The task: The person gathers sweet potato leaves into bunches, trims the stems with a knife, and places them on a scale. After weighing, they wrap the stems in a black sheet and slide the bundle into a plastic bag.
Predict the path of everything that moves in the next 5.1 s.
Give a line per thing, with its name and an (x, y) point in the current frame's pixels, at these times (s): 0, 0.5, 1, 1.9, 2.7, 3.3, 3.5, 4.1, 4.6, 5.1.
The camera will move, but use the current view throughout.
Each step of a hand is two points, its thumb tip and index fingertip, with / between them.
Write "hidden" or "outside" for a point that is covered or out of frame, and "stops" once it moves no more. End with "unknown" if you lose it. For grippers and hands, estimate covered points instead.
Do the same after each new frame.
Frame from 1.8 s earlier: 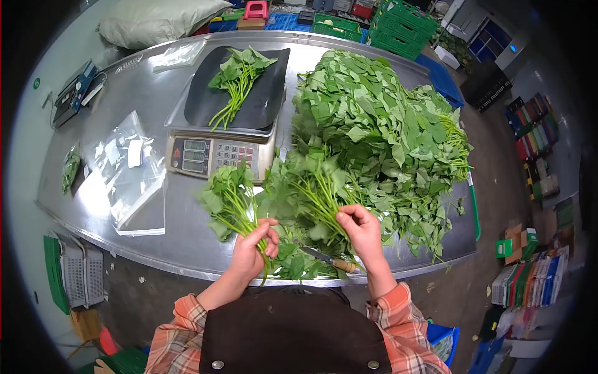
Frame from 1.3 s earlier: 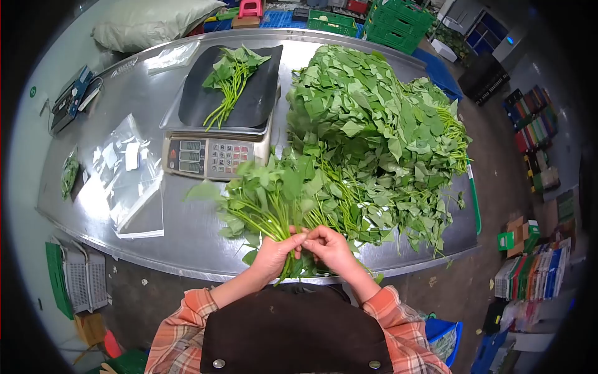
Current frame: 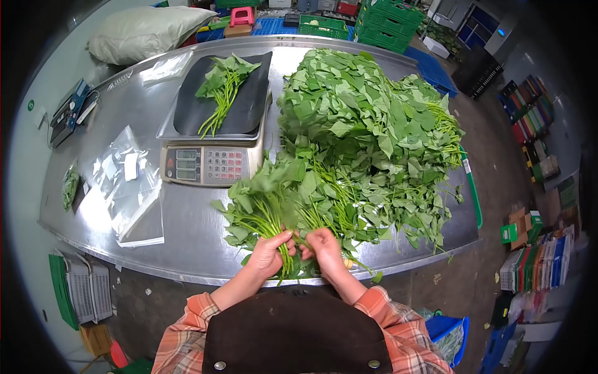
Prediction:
bunch of sweet potato leaves: (265, 213) (263, 211) (264, 212) (235, 212) (249, 208) (243, 211) (264, 210) (234, 204) (224, 199) (261, 211)
left hand: (289, 232)/(290, 228) (293, 235)/(281, 216) (288, 229)/(289, 228) (260, 219)/(260, 216) (288, 224)/(290, 223) (278, 225)/(279, 226) (291, 233)/(291, 234) (266, 219)/(268, 216) (252, 216)/(254, 215) (285, 226)/(289, 226)
right hand: (308, 235)/(308, 237) (302, 236)/(303, 237) (305, 249)/(306, 250) (358, 220)/(344, 216) (313, 238)/(316, 238) (312, 228)/(310, 226) (306, 226)/(302, 226) (320, 238)/(328, 234) (351, 202)/(357, 198) (295, 250)/(293, 245)

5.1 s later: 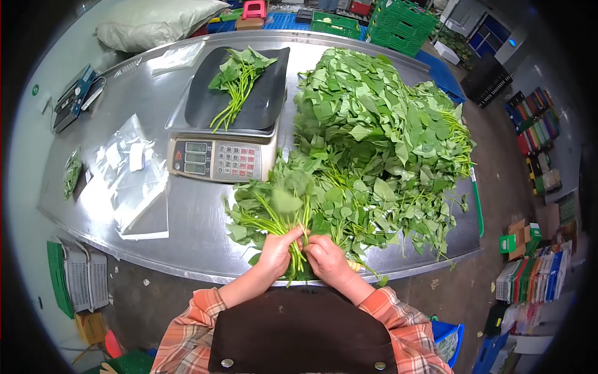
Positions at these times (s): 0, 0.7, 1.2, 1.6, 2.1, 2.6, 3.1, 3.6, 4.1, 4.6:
bunch of sweet potato leaves: (275, 211) (266, 212) (274, 207) (262, 203) (275, 212) (285, 219) (287, 214) (277, 212) (269, 218) (257, 213)
left hand: (300, 228)/(303, 228) (293, 227)/(295, 226) (299, 236)/(297, 229) (283, 222)/(284, 218) (293, 235)/(295, 237) (296, 248)/(297, 251) (311, 246)/(309, 244) (294, 233)/(297, 232) (301, 238)/(302, 240) (289, 231)/(290, 229)
right hand: (308, 252)/(307, 248) (315, 249)/(308, 248) (305, 233)/(309, 230) (309, 256)/(306, 253) (305, 245)/(302, 236) (303, 265)/(295, 257) (315, 237)/(322, 235) (311, 272)/(311, 268) (333, 251)/(339, 250) (332, 235)/(340, 236)

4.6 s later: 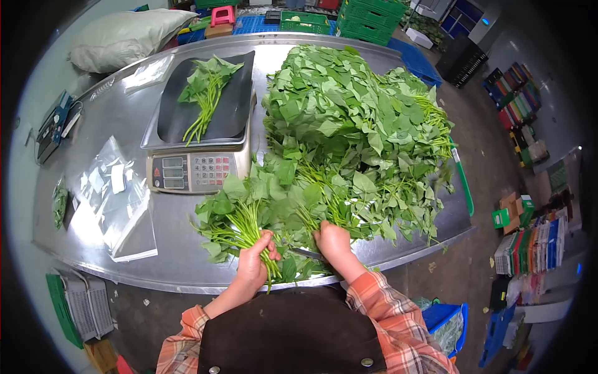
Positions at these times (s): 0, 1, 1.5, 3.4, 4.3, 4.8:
bunch of sweet potato leaves: (235, 221) (245, 212) (259, 216) (153, 156) (205, 91) (205, 91)
bunch of sweet potato leaves: hidden hidden hidden hidden (306, 178) (271, 200)
left hand: (269, 235)/(270, 233) (282, 234)/(277, 227) (287, 244)/(287, 240) (199, 167)/(201, 165) (275, 183)/(281, 188) (275, 216)/(280, 219)
right hand: (315, 233)/(323, 233) (305, 232)/(308, 233) (289, 239)/(285, 236) (385, 209)/(402, 197) (338, 215)/(335, 220) (316, 233)/(311, 237)

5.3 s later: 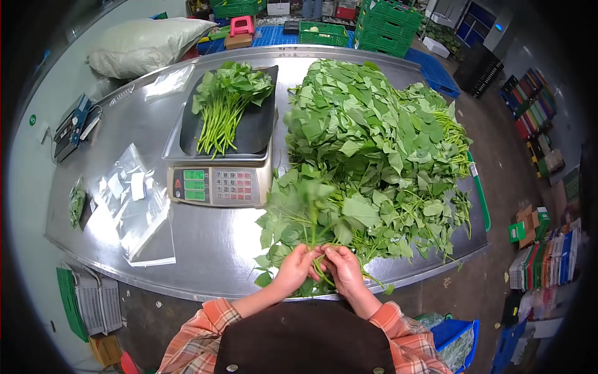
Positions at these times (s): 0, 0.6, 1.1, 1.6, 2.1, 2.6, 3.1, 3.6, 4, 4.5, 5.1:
bunch of sweet potato leaves: (308, 217) (246, 191) (259, 217) (270, 220) (315, 219) (302, 216) (294, 210) (252, 199) (236, 189) (301, 221) (288, 219)
left hand: (314, 252)/(316, 255) (267, 215)/(275, 220) (275, 229)/(293, 240) (296, 240)/(313, 255) (332, 245)/(328, 249) (309, 253)/(314, 259) (303, 250)/(310, 254) (272, 229)/(277, 231) (257, 220)/(269, 217) (317, 260)/(323, 262) (300, 245)/(303, 247)
right hand: (328, 249)/(320, 250) (358, 243)/(365, 236) (392, 224)/(388, 225) (353, 246)/(351, 249) (335, 268)/(336, 268) (312, 256)/(309, 251) (320, 261)/(319, 256) (401, 220)/(389, 201) (345, 215)/(344, 213) (356, 209)/(345, 216) (318, 258)/(318, 259)

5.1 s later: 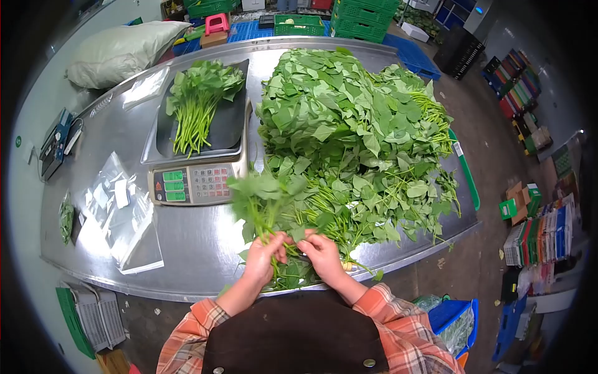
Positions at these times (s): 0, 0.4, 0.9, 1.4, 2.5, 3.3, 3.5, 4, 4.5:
bunch of sweet potato leaves: (265, 210) (220, 210) (215, 203) (274, 212) (226, 213) (259, 204) (277, 200) (237, 205) (256, 213)
left hand: (280, 236)/(283, 237) (250, 220)/(254, 217) (238, 217)/(245, 214) (293, 238)/(295, 241) (239, 223)/(247, 218) (295, 233)/(294, 230) (294, 238)/(292, 233) (260, 223)/(259, 220) (269, 233)/(270, 233)
right hand: (298, 247)/(299, 249) (305, 248)/(306, 240) (300, 263)/(301, 262) (301, 256)/(305, 253) (347, 216)/(348, 217) (309, 239)/(308, 237) (295, 238)/(292, 230) (314, 253)/(309, 266) (288, 259)/(284, 254)

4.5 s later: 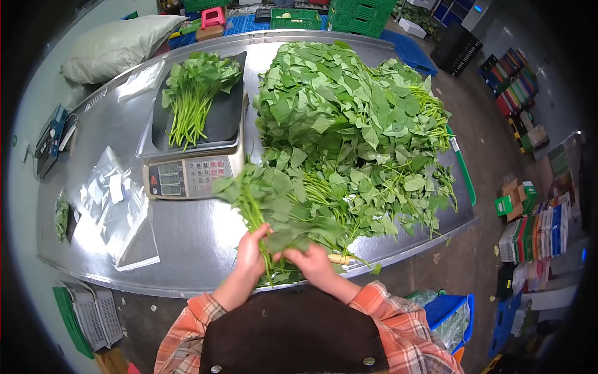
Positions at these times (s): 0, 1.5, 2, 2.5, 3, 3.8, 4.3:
bunch of sweet potato leaves: (253, 206) (272, 197) (228, 182) (231, 192) (256, 201) (243, 194) (238, 199)
left hand: (266, 226)/(267, 226) (284, 235)/(285, 230) (252, 215)/(248, 210) (251, 214)/(252, 212) (281, 223)/(283, 222) (275, 221)/(274, 220) (257, 218)/(260, 211)
right hand: (287, 253)/(282, 247) (293, 225)/(286, 227) (296, 272)/(289, 271) (335, 216)/(337, 212) (310, 235)/(305, 248) (311, 221)/(307, 222) (294, 235)/(291, 229)

